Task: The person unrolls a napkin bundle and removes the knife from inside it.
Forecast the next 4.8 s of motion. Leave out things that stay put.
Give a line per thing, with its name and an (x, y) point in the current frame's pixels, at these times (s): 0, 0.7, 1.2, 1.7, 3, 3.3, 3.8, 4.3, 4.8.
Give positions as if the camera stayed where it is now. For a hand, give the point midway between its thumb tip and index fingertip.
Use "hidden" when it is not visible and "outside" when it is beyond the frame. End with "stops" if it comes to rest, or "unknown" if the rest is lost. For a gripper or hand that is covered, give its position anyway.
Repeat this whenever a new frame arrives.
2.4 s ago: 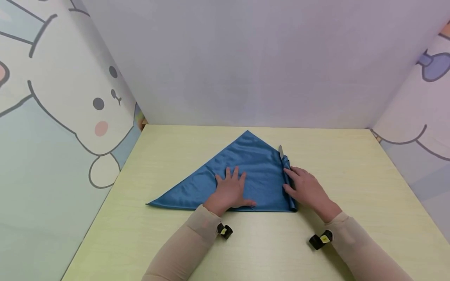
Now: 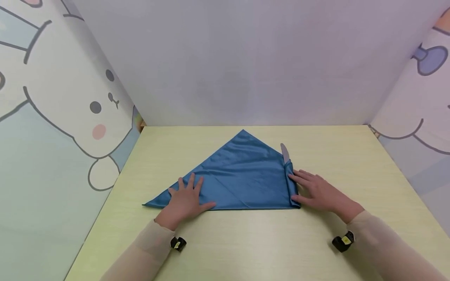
silver table knife: (286, 157) (276, 156) (276, 156) (276, 156) (278, 157) (278, 157) (280, 156) (284, 156) (287, 159)
left hand: (207, 192) (200, 188) (242, 186) unknown
right hand: (293, 189) (280, 185) (265, 181) (267, 182) (279, 183) (280, 183) (284, 183) (290, 184) (295, 184)

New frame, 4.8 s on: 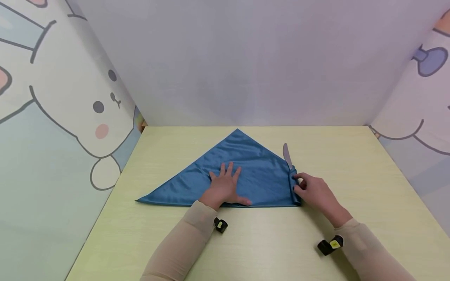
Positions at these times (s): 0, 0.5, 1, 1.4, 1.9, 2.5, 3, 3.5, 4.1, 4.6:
silver table knife: (288, 159) (288, 160) (289, 160) (288, 160) (288, 161) (293, 162) (294, 163) stops
right hand: (297, 184) (299, 183) (292, 183) (294, 183) (298, 185) (304, 183) (306, 184) (307, 183) (304, 188) (303, 186)

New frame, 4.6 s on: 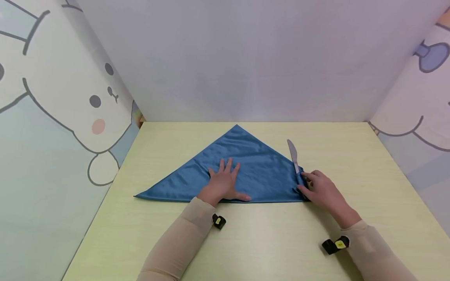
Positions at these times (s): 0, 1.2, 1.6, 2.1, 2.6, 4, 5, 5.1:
silver table knife: (295, 162) (296, 162) (297, 161) (301, 160) (303, 160) (307, 164) stops
right hand: (303, 183) (304, 185) (307, 187) (312, 185) (312, 184) (310, 188) (308, 184) (311, 184)

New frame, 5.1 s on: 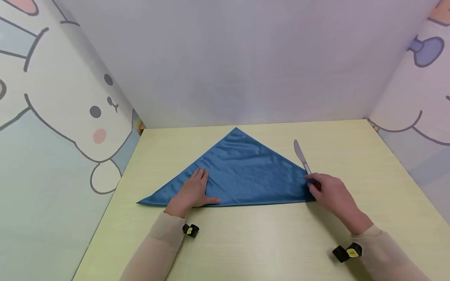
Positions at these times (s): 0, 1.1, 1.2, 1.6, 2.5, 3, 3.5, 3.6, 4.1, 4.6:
right hand: (311, 184) (334, 186) (335, 186) (340, 191) (344, 190) (320, 183) (314, 182) stops

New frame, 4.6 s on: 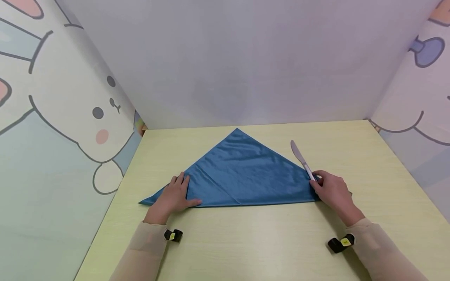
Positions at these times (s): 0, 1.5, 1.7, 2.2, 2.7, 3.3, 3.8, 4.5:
silver table knife: (305, 165) (306, 167) (306, 167) (306, 162) (314, 151) (318, 154) (316, 152) (313, 151)
right hand: (316, 179) (316, 179) (316, 179) (317, 173) (325, 163) (327, 163) (324, 163) (321, 165)

